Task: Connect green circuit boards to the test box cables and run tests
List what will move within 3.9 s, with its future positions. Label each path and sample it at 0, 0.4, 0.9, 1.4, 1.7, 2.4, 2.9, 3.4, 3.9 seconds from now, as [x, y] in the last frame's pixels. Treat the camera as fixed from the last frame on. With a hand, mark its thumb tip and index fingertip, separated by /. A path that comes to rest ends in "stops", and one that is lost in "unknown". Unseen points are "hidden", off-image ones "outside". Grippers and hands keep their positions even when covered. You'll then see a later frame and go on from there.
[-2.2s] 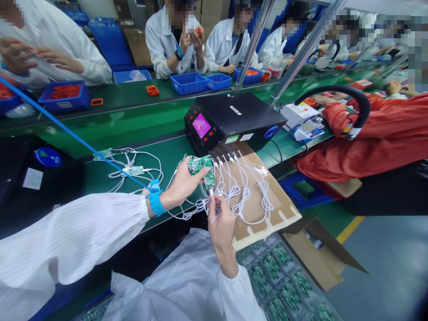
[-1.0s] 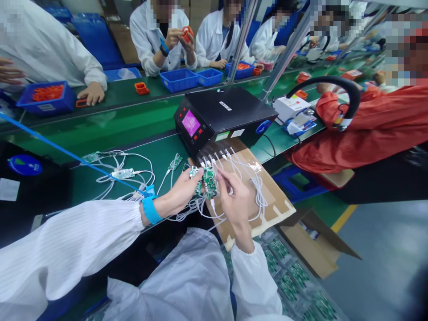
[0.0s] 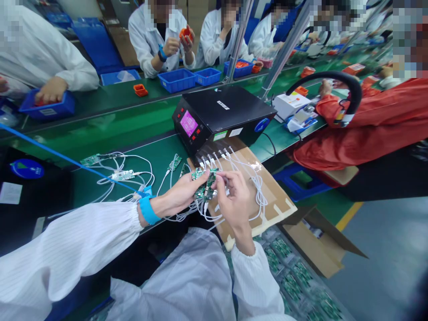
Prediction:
green circuit board: [210, 185] [207, 190] [208, 195] [205, 194] [206, 197] [206, 192] [210, 176] stops
green circuit board: [202, 177] [208, 173] [209, 175] [206, 176] [206, 177] [207, 171] [181, 165] [175, 167] [183, 180]
green circuit board: [197, 175] [198, 176] [199, 178] [196, 177] [197, 178] [198, 172] [171, 166] [164, 169] [174, 178]
white test cable: [205, 210] [202, 211] [205, 216] [200, 214] [201, 216] [198, 208] [202, 196] stops
left hand: [216, 170]/[213, 181] [218, 171]/[213, 182] [220, 177]/[220, 178] [216, 177]/[214, 183] [218, 181]/[212, 186] [220, 177]/[213, 174] [181, 160]/[178, 170] [174, 164]/[170, 172] [192, 179]/[187, 181]
right hand: [219, 177]/[215, 175] [219, 179]/[216, 178] [218, 182]/[215, 181] [218, 183]/[216, 180] [217, 184]/[215, 183] [220, 182]/[218, 182] [216, 165]/[216, 168] [212, 188]/[212, 186] [208, 223]/[202, 219]

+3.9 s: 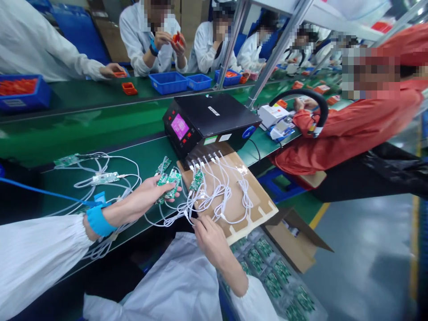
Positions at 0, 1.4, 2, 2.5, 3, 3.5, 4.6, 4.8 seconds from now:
green circuit board: [173, 184] [202, 194] [201, 194] [198, 194] [201, 189] [221, 209] [221, 212] [221, 213]
green circuit board: [164, 181] [187, 189] [186, 190] [185, 192] [192, 188] [211, 198] [213, 203] [213, 203]
white test cable: [195, 221] [209, 215] [207, 214] [202, 214] [206, 216] [219, 228] [219, 232] [218, 233]
left hand: [182, 182]/[177, 185] [209, 196]/[199, 190] [209, 196]/[198, 190] [206, 195]/[195, 192] [209, 193]/[201, 192] [229, 195]/[221, 202] [232, 195]/[221, 204] [231, 196]/[221, 206]
right hand: [197, 226]/[191, 223] [211, 221]/[208, 220] [208, 219]/[205, 219] [205, 219]/[202, 219] [235, 250]/[223, 249] [231, 207]/[231, 195] [230, 203]/[227, 200] [228, 204]/[225, 201]

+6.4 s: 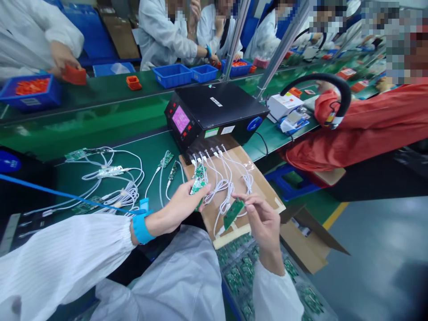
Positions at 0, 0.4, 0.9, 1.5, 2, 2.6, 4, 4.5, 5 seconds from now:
green circuit board: [233, 213] [220, 216] [206, 211] [207, 218] stops
green circuit board: [199, 186] [186, 187] [185, 187] [191, 183] [223, 190] [232, 186] hidden [227, 185] [243, 189]
white test cable: [219, 234] [218, 238] [208, 234] stops
white test cable: [248, 182] [248, 182] [248, 182] [248, 182] [242, 213] [259, 204] hidden [230, 211] [242, 212]
left hand: [216, 184]/[208, 195] [201, 181]/[195, 191] [201, 181]/[195, 190] [204, 177]/[200, 185] [229, 185]/[225, 179] [237, 181]/[229, 175] unknown
right hand: [247, 205]/[243, 206] [224, 202]/[222, 206] [209, 204]/[204, 202] [221, 210]/[218, 207] [239, 218]/[237, 217] [246, 207]/[242, 206] unknown

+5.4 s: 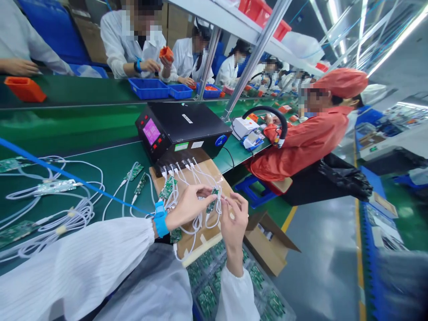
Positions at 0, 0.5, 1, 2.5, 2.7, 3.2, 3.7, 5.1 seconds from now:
green circuit board: [213, 199] [213, 199] [212, 197] [210, 198] [210, 200] [213, 205] [216, 206] [203, 208]
white test cable: [209, 222] [205, 222] [203, 224] [202, 227] [200, 229] [205, 230] [213, 226] [212, 228]
left hand: [217, 195]/[215, 193] [214, 196]/[216, 192] [214, 197]/[216, 193] [211, 202]/[217, 198] [210, 203]/[217, 200] [213, 204]/[216, 199] [215, 202]/[216, 198] unknown
right hand: [222, 201]/[221, 197] [222, 198]/[221, 193] [221, 197]/[218, 194] [216, 200]/[214, 197] [216, 201]/[213, 199] [219, 215]/[221, 209] [211, 230]/[209, 228] [219, 196]/[223, 191]

